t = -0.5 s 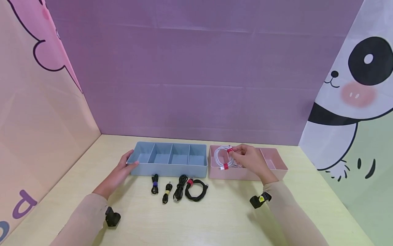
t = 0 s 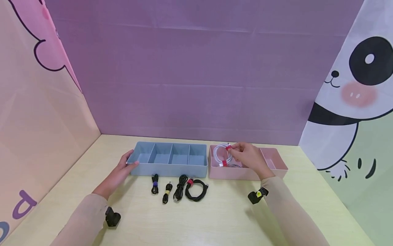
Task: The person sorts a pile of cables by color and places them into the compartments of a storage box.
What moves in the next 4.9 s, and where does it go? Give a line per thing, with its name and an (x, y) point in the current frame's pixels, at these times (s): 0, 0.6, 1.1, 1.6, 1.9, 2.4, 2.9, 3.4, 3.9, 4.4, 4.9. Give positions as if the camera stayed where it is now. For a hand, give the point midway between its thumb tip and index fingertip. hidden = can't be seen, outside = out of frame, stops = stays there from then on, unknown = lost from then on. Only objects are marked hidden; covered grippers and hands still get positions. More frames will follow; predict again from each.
white coiled cable with red ties: (223, 155) (221, 155) (221, 155) (219, 162) stops
right hand: (223, 150) (222, 150) (221, 151) (220, 150) (219, 151) (220, 153) (218, 156) (215, 160) (210, 165) (204, 174) (199, 179)

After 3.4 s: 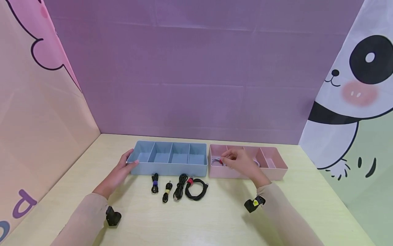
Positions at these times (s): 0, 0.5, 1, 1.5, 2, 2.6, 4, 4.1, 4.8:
right hand: (215, 159) (210, 164) (204, 173) (199, 178) (195, 180) (194, 182) (195, 183) (195, 182) (195, 175)

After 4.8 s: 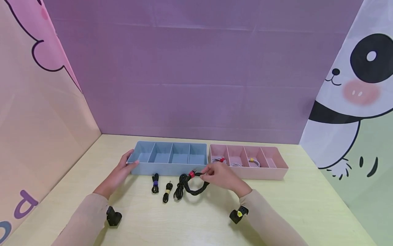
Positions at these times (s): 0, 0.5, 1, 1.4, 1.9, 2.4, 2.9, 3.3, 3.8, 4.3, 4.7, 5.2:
black coiled cable with red tie: (195, 183) (197, 174) (198, 166) (198, 162) (198, 158) (199, 154) (200, 154) (200, 154) (199, 155) (197, 158) stops
right hand: (196, 175) (197, 167) (198, 160) (198, 156) (198, 152) (199, 149) (200, 148) (200, 148) (197, 149) (197, 149) (198, 148) (195, 153)

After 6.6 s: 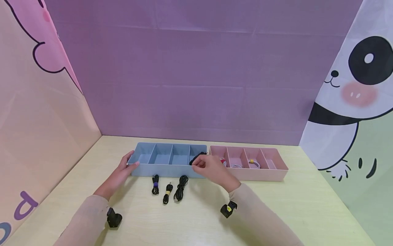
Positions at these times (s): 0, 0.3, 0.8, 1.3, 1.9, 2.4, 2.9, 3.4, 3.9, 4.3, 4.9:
thick black bundled cable: (181, 188) (181, 188) (181, 188) (181, 188) (181, 188) (180, 189) (182, 188) (182, 185) (181, 184) (181, 179) (181, 171)
right hand: (187, 166) (185, 171) (182, 177) (179, 183) (181, 186) (180, 186) (179, 188) (177, 184) (177, 183) (177, 179) (177, 170)

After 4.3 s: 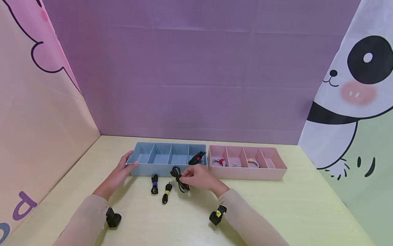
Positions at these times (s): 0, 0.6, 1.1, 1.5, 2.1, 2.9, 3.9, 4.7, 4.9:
thick black bundled cable: (180, 179) (180, 170) (180, 162) (179, 157) (179, 153) (179, 151) (178, 160) stops
right hand: (176, 178) (176, 170) (175, 162) (175, 157) (174, 153) (175, 151) (174, 152) (173, 156) (172, 159)

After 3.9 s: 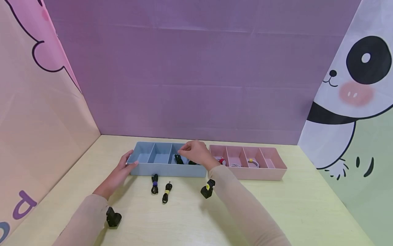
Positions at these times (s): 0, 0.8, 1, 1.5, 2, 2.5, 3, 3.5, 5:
small black cable with yellow tie: (167, 193) (167, 193) (167, 193) (167, 193) (167, 193) (167, 193) (167, 193) (166, 193) (169, 184)
right hand: (174, 152) (173, 156) (173, 158) (169, 169) (166, 179) (164, 187) (164, 189) (167, 189) (164, 184)

